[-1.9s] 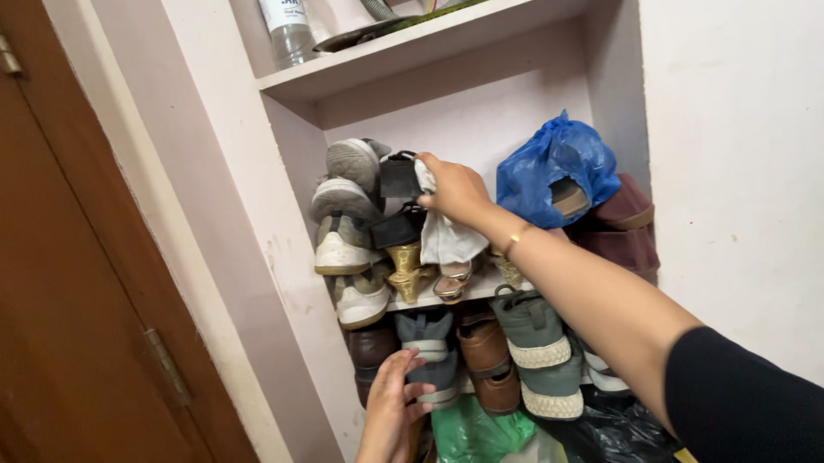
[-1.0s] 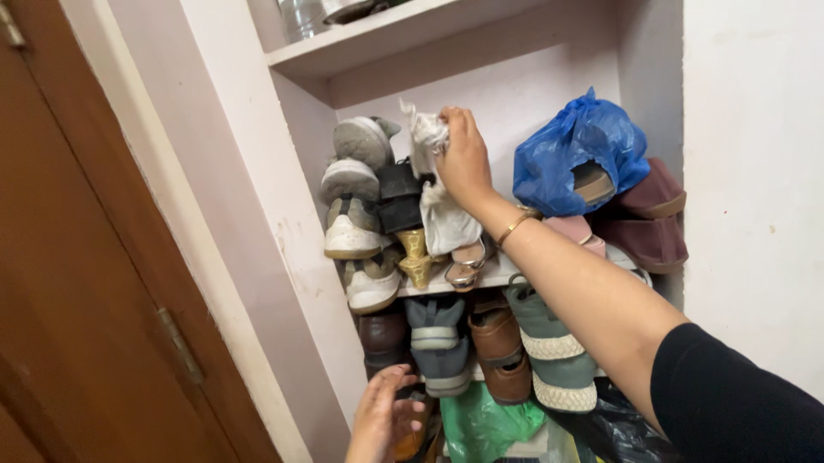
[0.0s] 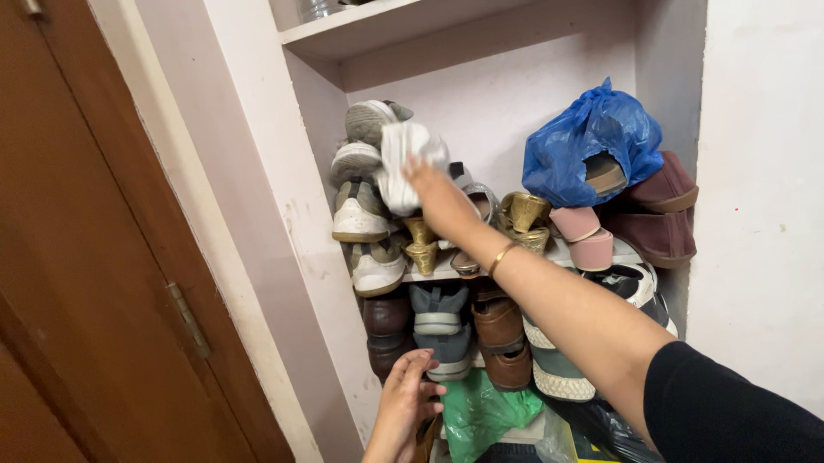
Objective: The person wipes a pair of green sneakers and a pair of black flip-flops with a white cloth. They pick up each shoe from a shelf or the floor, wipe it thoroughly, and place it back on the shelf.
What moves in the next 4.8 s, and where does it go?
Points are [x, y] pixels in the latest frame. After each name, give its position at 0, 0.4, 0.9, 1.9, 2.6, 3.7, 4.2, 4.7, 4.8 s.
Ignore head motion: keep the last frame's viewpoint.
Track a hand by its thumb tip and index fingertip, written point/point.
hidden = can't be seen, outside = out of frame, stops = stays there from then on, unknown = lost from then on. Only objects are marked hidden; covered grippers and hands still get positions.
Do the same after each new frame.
white cloth: [407, 162] [435, 332] [445, 308] [432, 189] [408, 163] [507, 233] [539, 255] [550, 271] [554, 275]
left hand: [421, 357]/[430, 355] [406, 342]/[423, 335] [395, 271]/[439, 272] [412, 183]/[391, 144] [391, 174]/[387, 138] [425, 149]/[403, 111] [413, 170]/[394, 136] [440, 169]/[398, 127] [447, 167]/[410, 120]
right hand: [440, 197]/[406, 169] [452, 305]/[445, 272] [455, 319]/[439, 288] [448, 196]/[433, 175] [428, 174]/[404, 146] [540, 242]/[507, 216] [573, 266]/[538, 241] [585, 278]/[549, 254] [591, 282]/[553, 259]

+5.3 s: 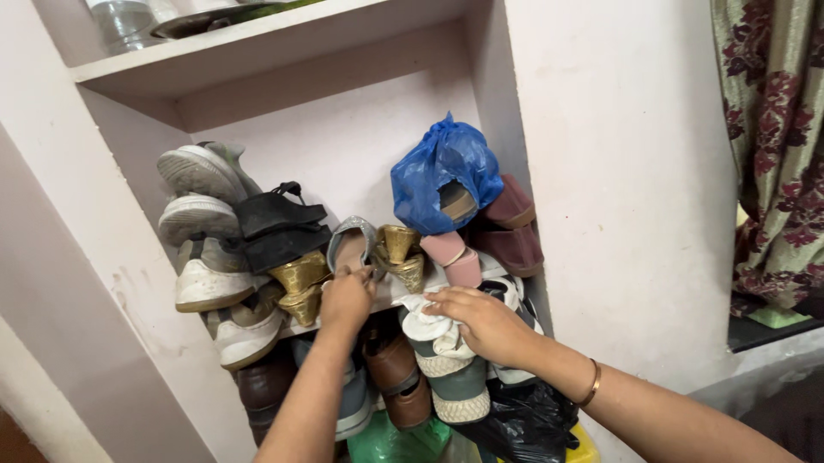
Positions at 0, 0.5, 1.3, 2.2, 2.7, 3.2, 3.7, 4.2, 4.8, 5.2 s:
white cloth: [434, 327] [442, 315] [429, 331] outside outside outside outside outside outside outside
pair of silver sandals: [350, 252] [345, 268] [349, 270] [356, 324] stops
left hand: [371, 284]/[365, 269] [356, 311]/[334, 277] [361, 319]/[338, 292] outside outside outside outside outside outside outside
right hand: [466, 322]/[432, 309] [474, 313]/[438, 298] [457, 323]/[421, 309] outside/[445, 451] outside outside outside outside outside outside

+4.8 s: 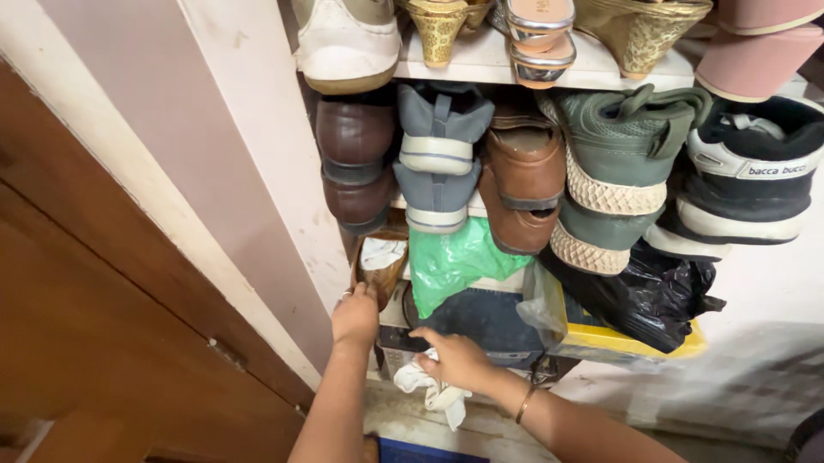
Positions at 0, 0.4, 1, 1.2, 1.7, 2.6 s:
white cloth: [433, 386] [461, 413] [460, 441] [492, 437] [550, 438] [465, 364]
tan leather loafer with white stuffing: [381, 264] [345, 376] hidden hidden hidden hidden
green plastic bag: [457, 262] [457, 262] [457, 262] [457, 262] [461, 257] [436, 278]
left hand: [367, 300]/[368, 285] outside/[326, 430] [375, 444]/[358, 408] [447, 336]/[431, 296] [442, 254]/[443, 246] [425, 321]/[423, 277]
right hand: [416, 361]/[414, 335] [447, 383]/[444, 362] [446, 412]/[443, 392] [487, 411]/[483, 395] [547, 409]/[540, 396] [470, 326]/[478, 305]

